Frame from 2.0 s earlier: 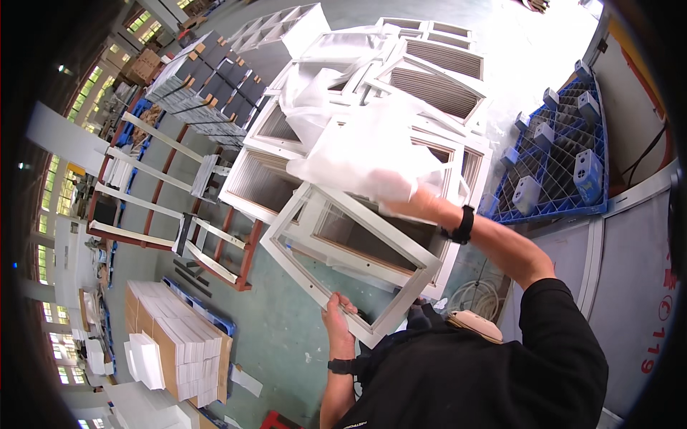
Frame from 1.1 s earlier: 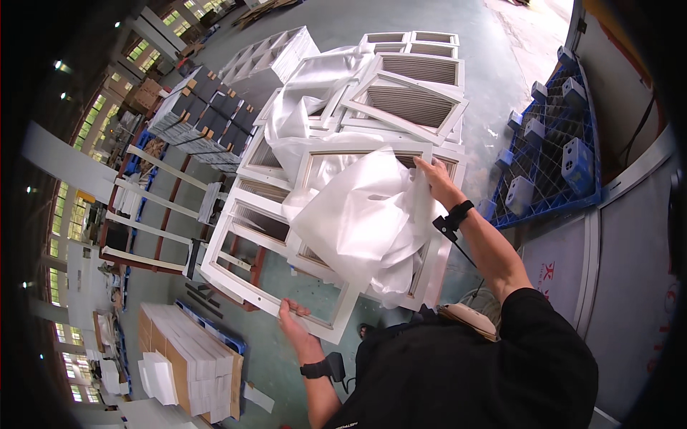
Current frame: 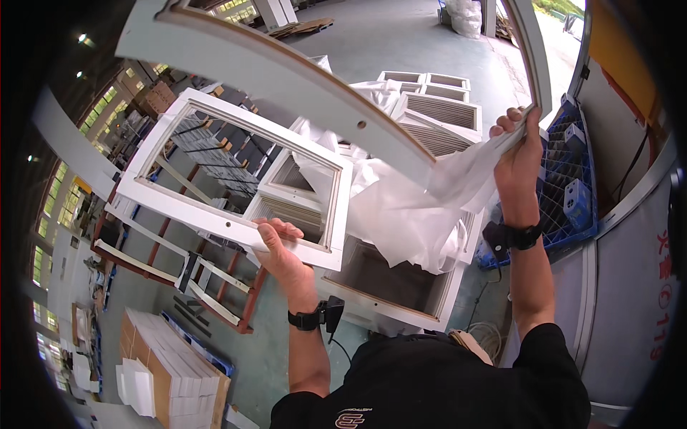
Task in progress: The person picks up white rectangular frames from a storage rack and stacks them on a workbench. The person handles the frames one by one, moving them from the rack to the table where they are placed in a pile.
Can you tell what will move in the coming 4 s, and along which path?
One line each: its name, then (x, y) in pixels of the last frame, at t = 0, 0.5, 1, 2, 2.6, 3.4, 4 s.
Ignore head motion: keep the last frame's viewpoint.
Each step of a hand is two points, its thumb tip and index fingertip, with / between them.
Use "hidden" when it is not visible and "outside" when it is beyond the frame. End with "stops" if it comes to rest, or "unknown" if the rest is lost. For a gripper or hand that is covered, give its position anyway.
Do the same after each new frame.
white rectangular frame: (238, 177) (222, 194) (162, 253) (188, 272) (207, 263) (319, 310) (369, 303)
white rectangular frame: (349, 70) (264, 169) (191, 226) (210, 258) (229, 251) (347, 306) (379, 295)
white foam wrapping sheet: (413, 209) (382, 239) (384, 254) (370, 214) (352, 98) stops
left hand: (261, 225)/(267, 219) (242, 244)/(257, 235) (178, 288)/(189, 283) (203, 307)/(212, 310) (210, 303)/(219, 303) (321, 348)/(316, 346) (356, 328)/(367, 333)
right hand: (539, 112)/(521, 114) (405, 181)/(392, 180) (403, 225)/(409, 213) (342, 112)/(351, 107) (326, 208)/(333, 200) (364, 291)/(372, 277) (394, 278)/(394, 255)

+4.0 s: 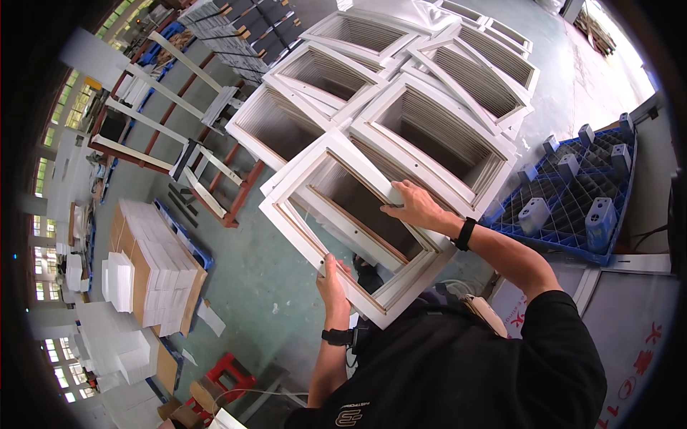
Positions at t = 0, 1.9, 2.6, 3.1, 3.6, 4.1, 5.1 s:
white rectangular frame: (360, 227) (386, 203) hidden hidden hidden hidden hidden
stack of white frames: (376, 214) (384, 206) (385, 199) (378, 205) (369, 226) (373, 232) (267, 352)
left hand: (327, 255)/(338, 263) (367, 244)/(375, 240) (368, 232)/(374, 233) (373, 238)/(371, 238) (362, 250)/(364, 249) (349, 257)/(359, 251) (275, 387)/(274, 366)
right hand: (384, 211)/(393, 185) (414, 237)/(418, 232) (377, 234)/(388, 239) (380, 242)/(390, 247) (411, 219)/(419, 196) (407, 199)/(416, 190) (292, 302)/(297, 297)

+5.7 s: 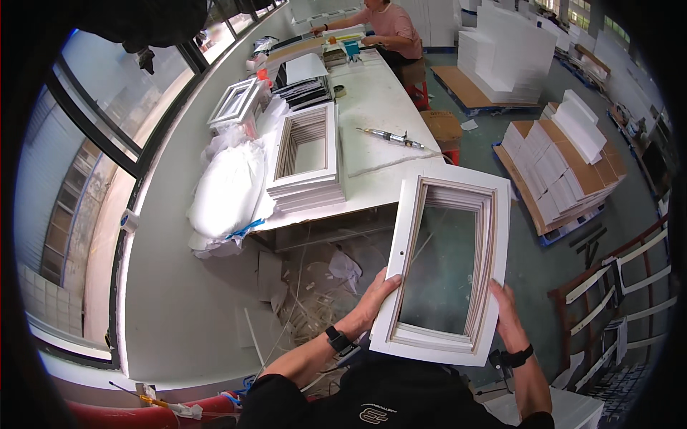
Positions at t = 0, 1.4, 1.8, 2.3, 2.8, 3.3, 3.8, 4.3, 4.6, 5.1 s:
stack of white frames: (442, 266) (297, 136) stops
left hand: (398, 277)/(401, 269) (244, 144)/(241, 138) (419, 294)/(425, 298) (484, 355)/(481, 359) (484, 416)/(473, 415) outside outside outside outside outside
right hand: (492, 281)/(483, 281) (372, 156)/(375, 164) (467, 342)/(464, 350) (453, 408)/(444, 412) outside outside outside outside outside outside

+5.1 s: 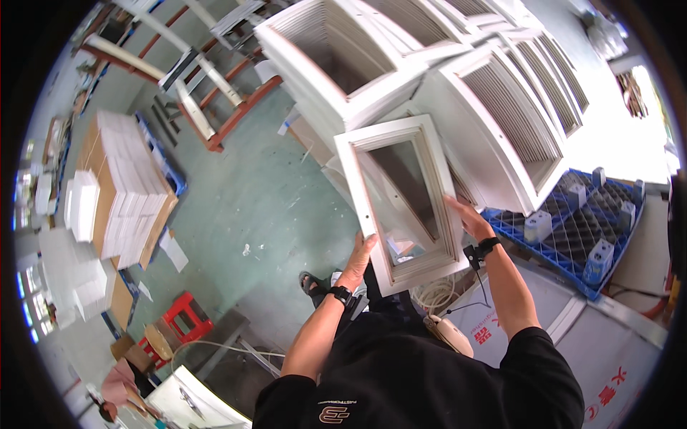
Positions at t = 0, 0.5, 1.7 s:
stack of white frames: (401, 204) (376, 231) outside
left hand: (378, 236)/(376, 228) (342, 260)/(344, 251) outside
right hand: (446, 199)/(444, 195) (427, 215)/(417, 215) outside

